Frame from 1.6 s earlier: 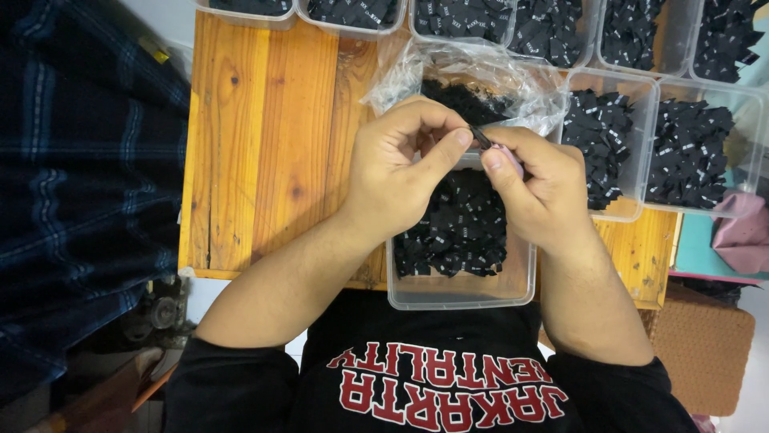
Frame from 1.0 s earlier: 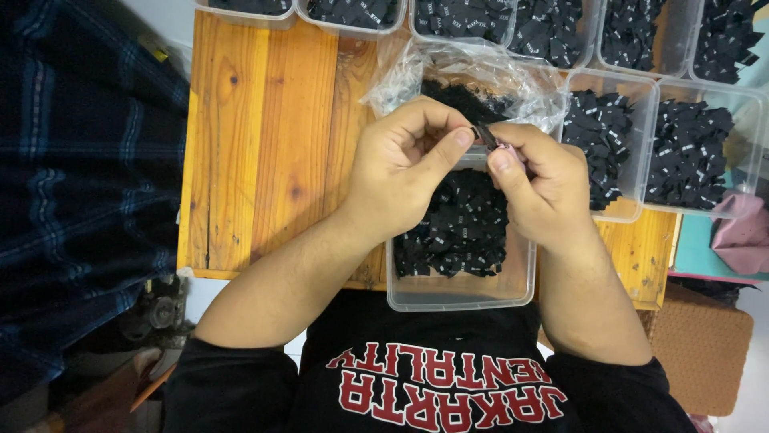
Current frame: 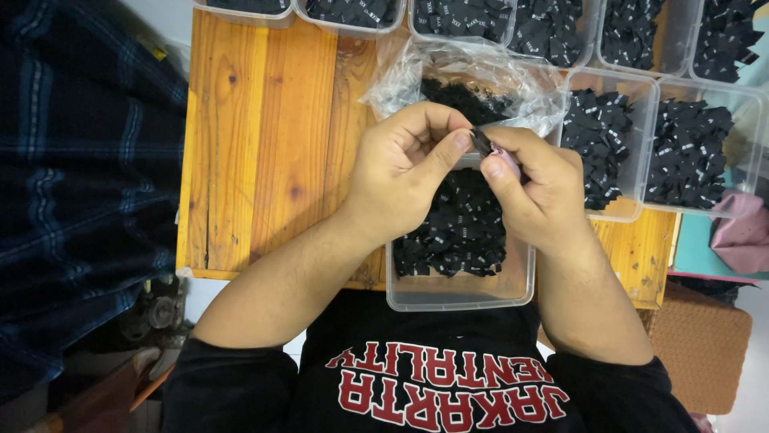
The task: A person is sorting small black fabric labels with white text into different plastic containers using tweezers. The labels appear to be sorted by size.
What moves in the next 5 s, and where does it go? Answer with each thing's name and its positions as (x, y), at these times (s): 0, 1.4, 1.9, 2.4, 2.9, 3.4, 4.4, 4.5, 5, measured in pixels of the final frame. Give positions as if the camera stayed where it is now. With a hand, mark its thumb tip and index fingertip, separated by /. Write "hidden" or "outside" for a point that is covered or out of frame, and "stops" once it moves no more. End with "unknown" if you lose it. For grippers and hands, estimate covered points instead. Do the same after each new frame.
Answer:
right hand: (485, 148)/(471, 140) (485, 146)/(471, 138) (501, 142)/(480, 139) (489, 149)/(472, 142) (486, 148)/(472, 142) (490, 148)/(474, 145) (490, 148)/(473, 145) (488, 150)/(473, 144) (497, 149)/(478, 147)

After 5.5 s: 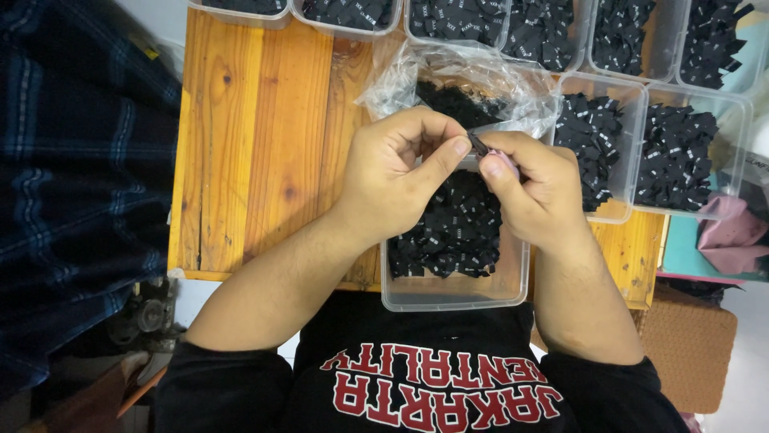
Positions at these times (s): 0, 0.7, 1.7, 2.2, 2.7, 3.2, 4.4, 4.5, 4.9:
pink-handled thread snips: (495, 154) (497, 139) (535, 134) (510, 143) (489, 149) stops
left hand: (467, 136)/(469, 136) (451, 125)/(464, 113) (471, 148)/(487, 143) (460, 130)/(470, 116) (465, 128)/(476, 130) stops
right hand: (484, 152)/(467, 146) (502, 145)/(493, 109) (498, 128)/(502, 109) (515, 142)/(480, 136) (488, 148)/(470, 149) (480, 155)/(465, 152) stops

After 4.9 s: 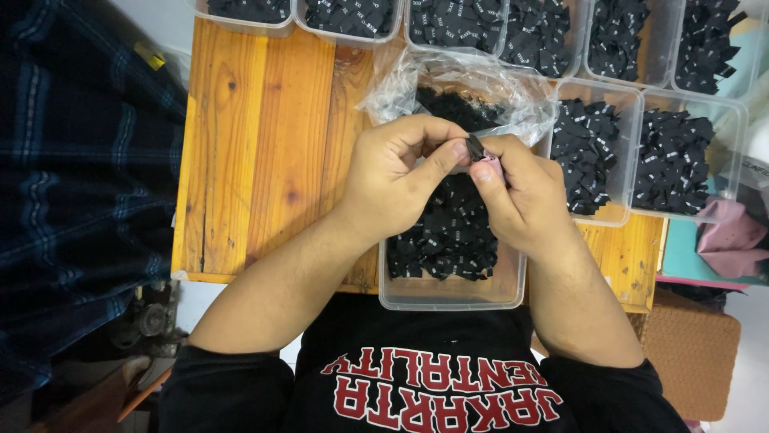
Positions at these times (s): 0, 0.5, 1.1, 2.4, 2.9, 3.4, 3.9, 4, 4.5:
pink-handled thread snips: (488, 158) (491, 154) (488, 160) (549, 141) (512, 162) (505, 160) (692, 93) (760, 68) outside
small black fabric label: (466, 141) (468, 141) (466, 146) (444, 145) (457, 169) (463, 162) hidden hidden hidden
left hand: (464, 136)/(471, 138) (465, 138)/(473, 140) (463, 141)/(472, 145) (426, 143)/(460, 105) (441, 159)/(466, 95) (462, 163)/(431, 51) (513, 204)/(514, 182) (496, 227)/(501, 212) (450, 235)/(457, 237)
right hand: (479, 156)/(464, 156) (484, 154)/(471, 156) (480, 155)/(465, 157) (522, 137)/(511, 126) (465, 157)/(474, 136) (466, 167)/(471, 139) (649, 75)/(650, 85) (718, 61)/(740, 96) (732, 49)/(746, 83)

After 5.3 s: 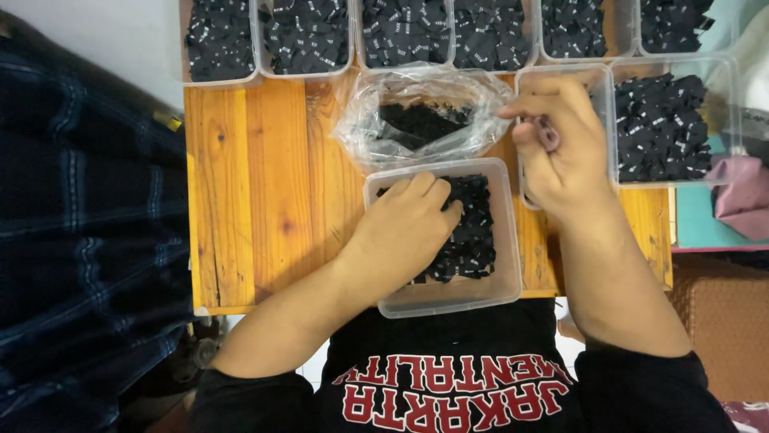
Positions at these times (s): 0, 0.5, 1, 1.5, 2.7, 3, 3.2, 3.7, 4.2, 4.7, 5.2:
pink-handled thread snips: (546, 133) (552, 138) (558, 142) (556, 144) (482, 172) (502, 148) (492, 150) (490, 154) (496, 154) (493, 153) (459, 168)
small black fabric label: hidden hidden hidden hidden (437, 166) (428, 163) (424, 167) (433, 167) (437, 166) (433, 161) (396, 153)
left hand: (438, 216)/(449, 212) (430, 215)/(432, 226) (415, 214)/(426, 204) (423, 202)/(431, 204) (427, 165)/(431, 153) (429, 171)/(423, 156) (435, 170)/(423, 145) (435, 170)/(430, 150) (431, 170)/(430, 160) (434, 164)/(433, 150) (395, 153)/(403, 156)
right hand: (519, 128)/(503, 110) (527, 132)/(509, 118) (532, 128)/(511, 124) (531, 129)/(510, 125) (451, 173)/(447, 162) (466, 155)/(457, 140) (449, 166)/(446, 152) (443, 168)/(439, 160) (446, 165)/(448, 159) (445, 159)/(445, 151) (457, 175)/(433, 160)

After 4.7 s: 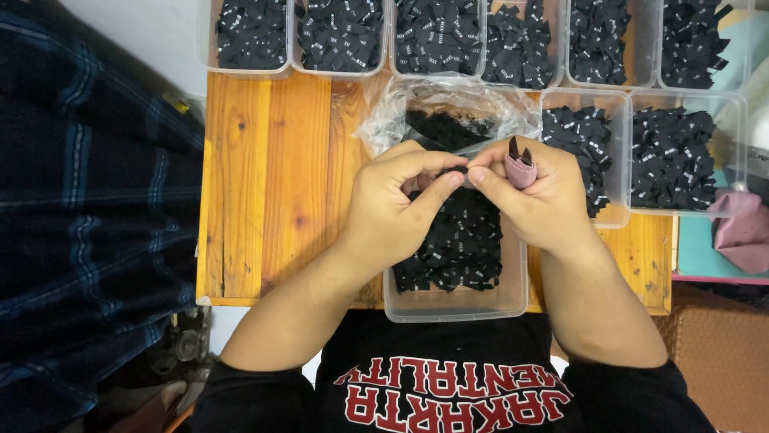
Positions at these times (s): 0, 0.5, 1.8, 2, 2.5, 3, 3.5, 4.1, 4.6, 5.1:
pink-handled thread snips: (519, 167) (485, 178) (472, 189) (472, 189) (473, 190) (474, 191) (473, 190) (472, 183) (469, 177) (469, 176)
small black fabric label: (460, 170) (429, 158) (441, 172) (442, 172) (443, 173) (444, 175) (444, 173) (443, 164) stops
left hand: (463, 172)/(464, 158) (428, 158)/(436, 161) (445, 169)/(452, 173) (445, 169)/(453, 173) (447, 172)/(452, 177) (446, 172)/(454, 179) (445, 172)/(451, 178) (441, 163)/(447, 169) stops
right hand: (470, 168)/(471, 161) (484, 185)/(458, 169) (466, 186)/(459, 191) (466, 188)/(458, 191) (466, 187)/(461, 195) (469, 189)/(464, 199) (470, 189)/(462, 201) (467, 177)/(461, 196) (462, 172)/(460, 193) (464, 171)/(458, 189)

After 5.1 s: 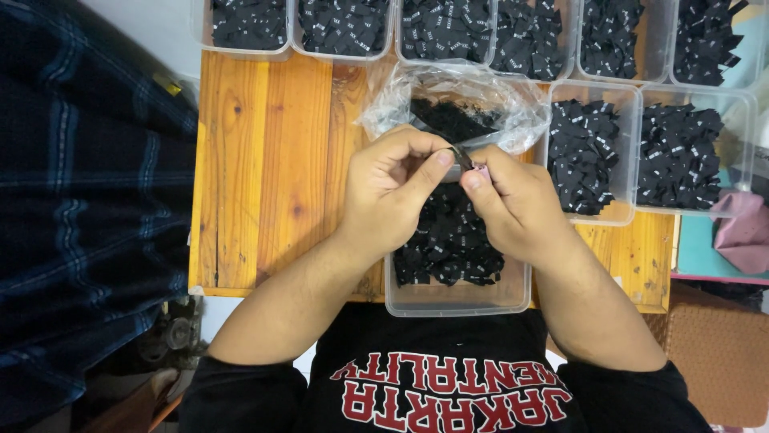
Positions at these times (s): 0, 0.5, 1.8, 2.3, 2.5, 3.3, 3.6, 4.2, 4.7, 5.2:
pink-handled thread snips: (476, 168) (476, 169) (490, 152) (517, 164) (511, 170) (520, 169) (517, 172) (521, 171) (524, 167) (487, 183)
small black fabric label: (451, 149) (451, 149) (445, 157) (461, 172) (461, 168) (469, 175) (469, 172) (470, 174) (471, 170) (452, 164)
left hand: (452, 151)/(457, 155) (452, 151)/(457, 152) (453, 160)/(449, 136) (467, 175)/(465, 149) (458, 172)/(455, 133) (469, 186)/(467, 137) (467, 180)/(469, 157) (470, 174)/(474, 165) (464, 170)/(471, 161) (450, 162)/(455, 159)
right hand: (472, 163)/(464, 181) (473, 165)/(463, 181) (492, 161)/(487, 113) (478, 165)/(476, 157) (472, 177)/(476, 171) (481, 174)/(479, 168) (478, 176)/(477, 168) (478, 175)/(479, 167) (483, 169)/(480, 161) (482, 184)/(465, 171)

